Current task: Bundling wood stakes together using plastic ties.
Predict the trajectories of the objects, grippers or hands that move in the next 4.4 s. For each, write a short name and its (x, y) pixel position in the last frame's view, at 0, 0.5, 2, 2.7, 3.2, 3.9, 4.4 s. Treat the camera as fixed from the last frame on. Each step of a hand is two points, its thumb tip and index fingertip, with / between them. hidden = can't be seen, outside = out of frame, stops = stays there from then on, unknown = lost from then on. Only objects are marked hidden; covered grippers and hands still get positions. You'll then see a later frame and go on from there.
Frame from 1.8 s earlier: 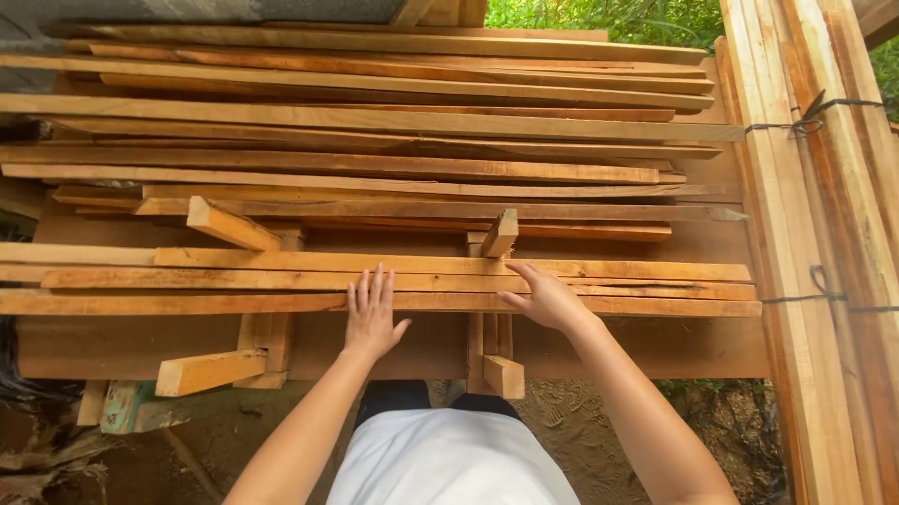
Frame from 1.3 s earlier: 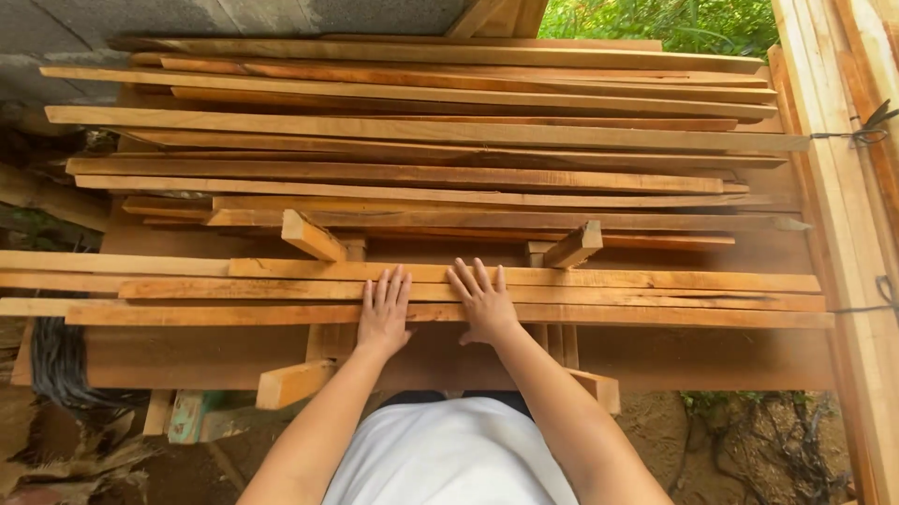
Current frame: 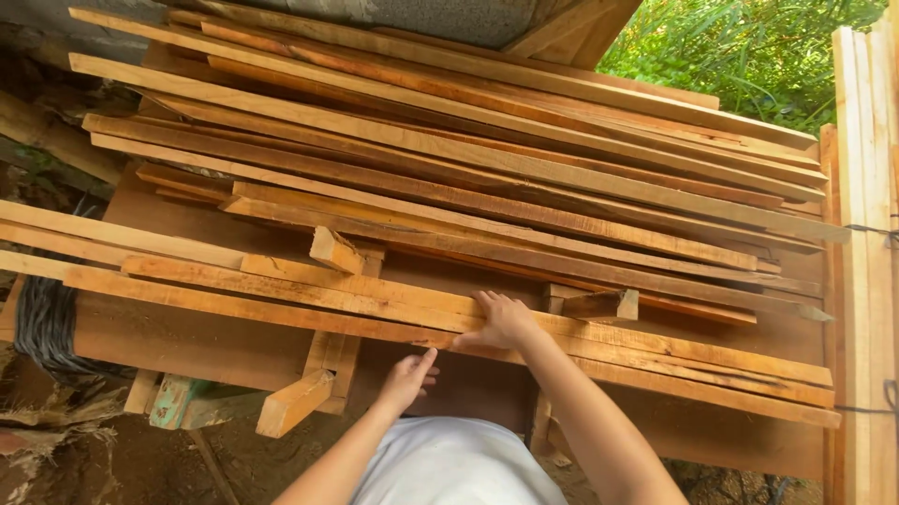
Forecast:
bundle of wood stakes: (386, 307) (377, 317) (385, 325) (386, 325) (399, 327) (392, 321) (383, 312)
left hand: (432, 350)/(432, 363) (448, 321)/(456, 327) (443, 367)/(429, 356) (425, 365)/(450, 316) (482, 369)/(470, 378) (463, 335)/(449, 356) (366, 309)/(392, 324)
right hand: (458, 344)/(475, 298) (458, 337)/(468, 315) (445, 359)/(470, 302) (478, 376)/(473, 310) (479, 356)/(514, 335) (458, 332)/(473, 305) (393, 311)/(418, 298)

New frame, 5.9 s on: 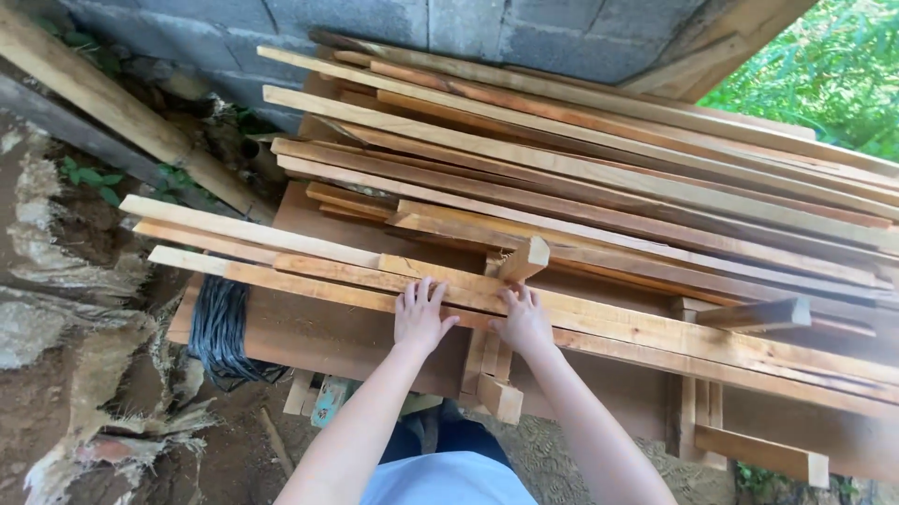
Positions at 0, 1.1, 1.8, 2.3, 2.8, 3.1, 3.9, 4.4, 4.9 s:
black plastic tie: hidden hidden (202, 320) (286, 343) (447, 325) (475, 327) (442, 312) (451, 313) (484, 313)
left hand: (456, 320)/(445, 284) (188, 327)/(187, 321) (205, 334)/(207, 331) (219, 334)/(225, 338) (391, 328)/(391, 328) (419, 334)/(432, 326) (433, 334)/(438, 335) (447, 342)/(447, 350) (429, 355)/(436, 348)
right hand: (491, 325)/(499, 294) (210, 336)/(212, 328) (194, 307)/(196, 315) (316, 275)/(315, 281) (454, 249)/(450, 237) (430, 258)/(435, 255) (450, 263)/(426, 255) (453, 277)/(449, 274) (464, 336)/(464, 329)

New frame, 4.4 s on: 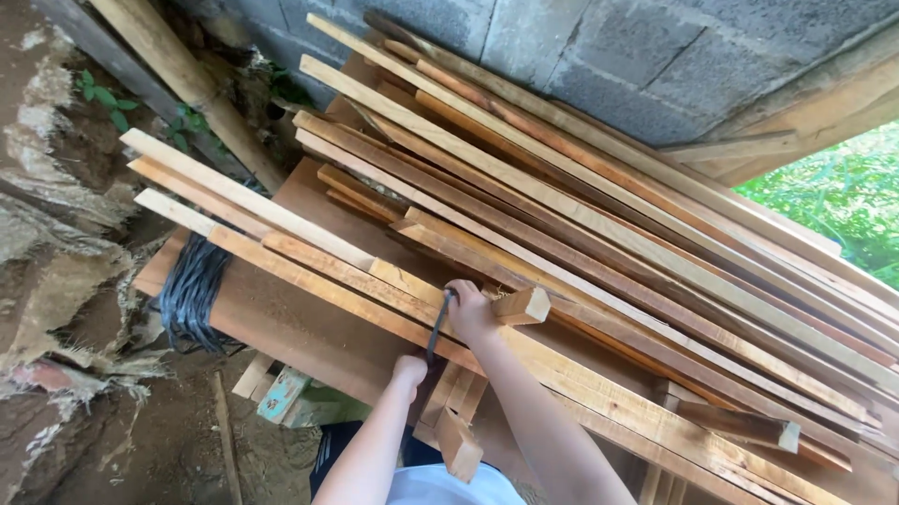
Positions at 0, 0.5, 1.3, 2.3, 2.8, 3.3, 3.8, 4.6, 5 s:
black plastic tie: (437, 328) (469, 340) (459, 326) (451, 306) (455, 294) (453, 297) (457, 307) stops
left hand: (425, 355)/(422, 362) (403, 367)/(412, 362) (445, 334)/(444, 331) (449, 314)/(454, 326) (451, 308)/(450, 313) (465, 300)/(460, 304) (469, 289)/(462, 286) (462, 302)/(461, 300) (460, 300)/(460, 299)
right hand: (449, 295)/(446, 290) (444, 358)/(445, 351) (446, 307)/(447, 317) (451, 311)/(445, 301) (462, 293)/(451, 295) (451, 309)/(445, 313) (470, 292)/(466, 309) (468, 281)/(463, 288) (466, 305)/(457, 289)

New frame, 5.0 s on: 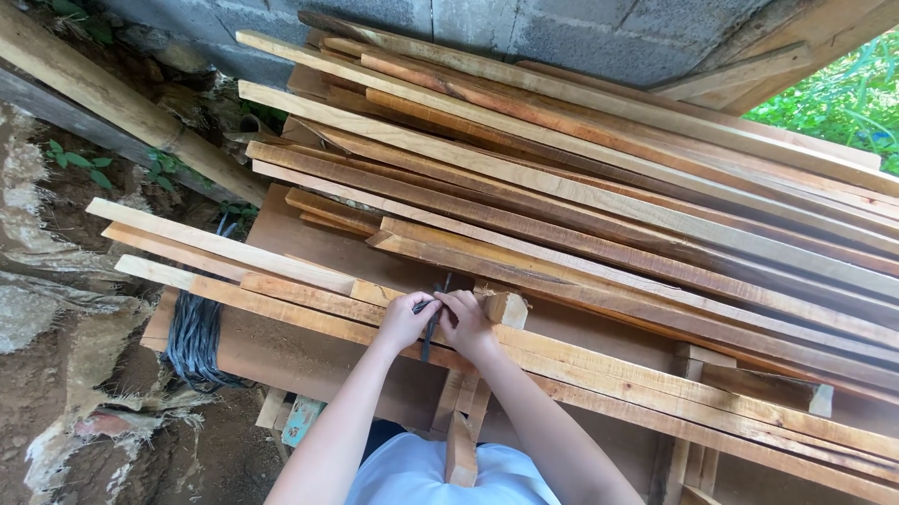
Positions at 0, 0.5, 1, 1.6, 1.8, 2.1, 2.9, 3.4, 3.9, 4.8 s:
black plastic tie: (431, 320) (429, 317) (431, 316) (431, 317) (428, 316) (428, 317) (436, 310) (440, 292) (454, 273) (437, 314)
left hand: (438, 307)/(439, 305) (437, 307)/(437, 307) (436, 303)/(433, 303) (435, 304)/(433, 304) (435, 303)/(434, 302) (431, 302)/(434, 304) (436, 320)/(435, 342) (430, 302)/(436, 297) (446, 291)/(448, 275) (431, 338)/(441, 362)
right hand: (446, 311)/(433, 297) (448, 312)/(440, 314) (450, 311)/(438, 310) (443, 314)/(441, 315) (437, 309)/(435, 304) (435, 303)/(429, 297) (438, 285)/(430, 297) (448, 274)/(437, 285) (452, 275)/(446, 287) (441, 272)/(444, 279)

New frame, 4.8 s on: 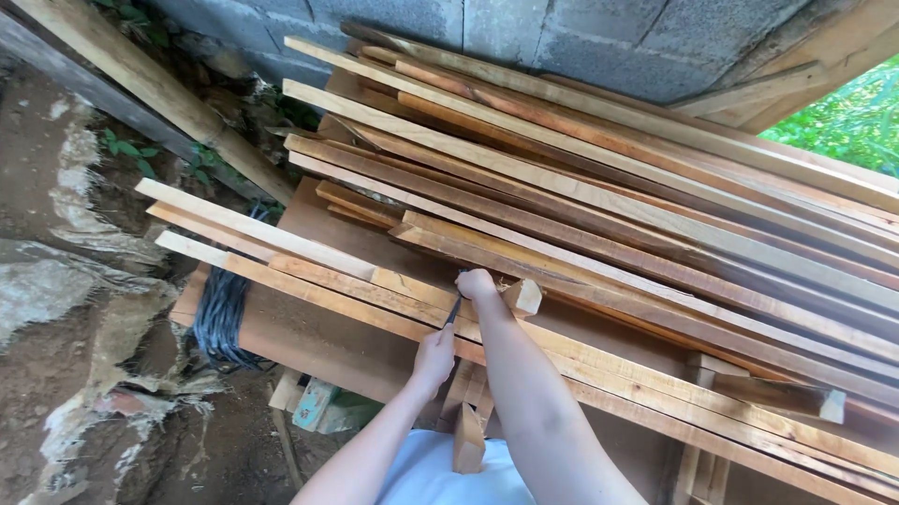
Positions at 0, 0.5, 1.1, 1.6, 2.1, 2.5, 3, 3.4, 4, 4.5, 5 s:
black plastic tie: (454, 310) (451, 318) (455, 295) (454, 305) (460, 293) (454, 298) (460, 291) (456, 299) stops
left hand: (447, 329)/(455, 353) (449, 332)/(445, 357) (451, 287)/(466, 304) (454, 307)/(450, 332) (458, 308)/(457, 331) (460, 310)/(458, 333) (457, 310)/(457, 331) (455, 311)/(455, 333) (424, 273)/(425, 292) (463, 242)/(466, 256) (447, 281)/(454, 281)
right hand: (460, 272)/(461, 280) (457, 296)/(462, 300) (457, 288)/(456, 292) (453, 292)/(456, 295) (454, 277)/(463, 287) (459, 292)/(457, 296) (462, 280)/(457, 284) stops

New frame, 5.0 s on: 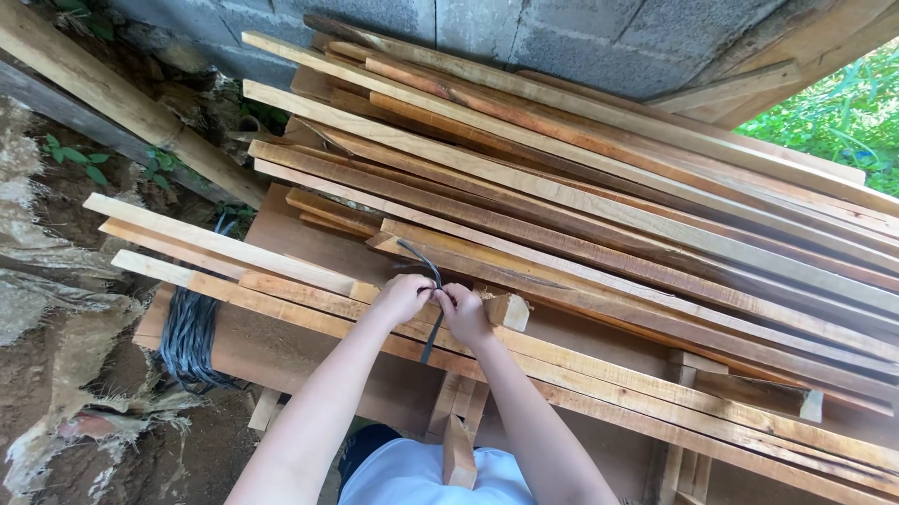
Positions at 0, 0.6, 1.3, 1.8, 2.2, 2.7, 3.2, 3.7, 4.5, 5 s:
left hand: (427, 293)/(434, 292) (436, 298)/(436, 294) (437, 299)/(437, 297) (438, 302)/(435, 300) (439, 301)/(436, 300) (440, 300)/(437, 300) (439, 301)/(438, 299) (441, 301)/(440, 299) (445, 285)/(437, 289) (448, 276)/(445, 277)
right hand: (435, 291)/(438, 301) (440, 281)/(436, 288) (450, 304)/(439, 297) (447, 302)/(443, 297) (449, 306)/(440, 298) (448, 304)/(444, 299) (448, 307)/(447, 304) (440, 314)/(450, 308) (449, 306)/(456, 312) (450, 320)/(455, 323)

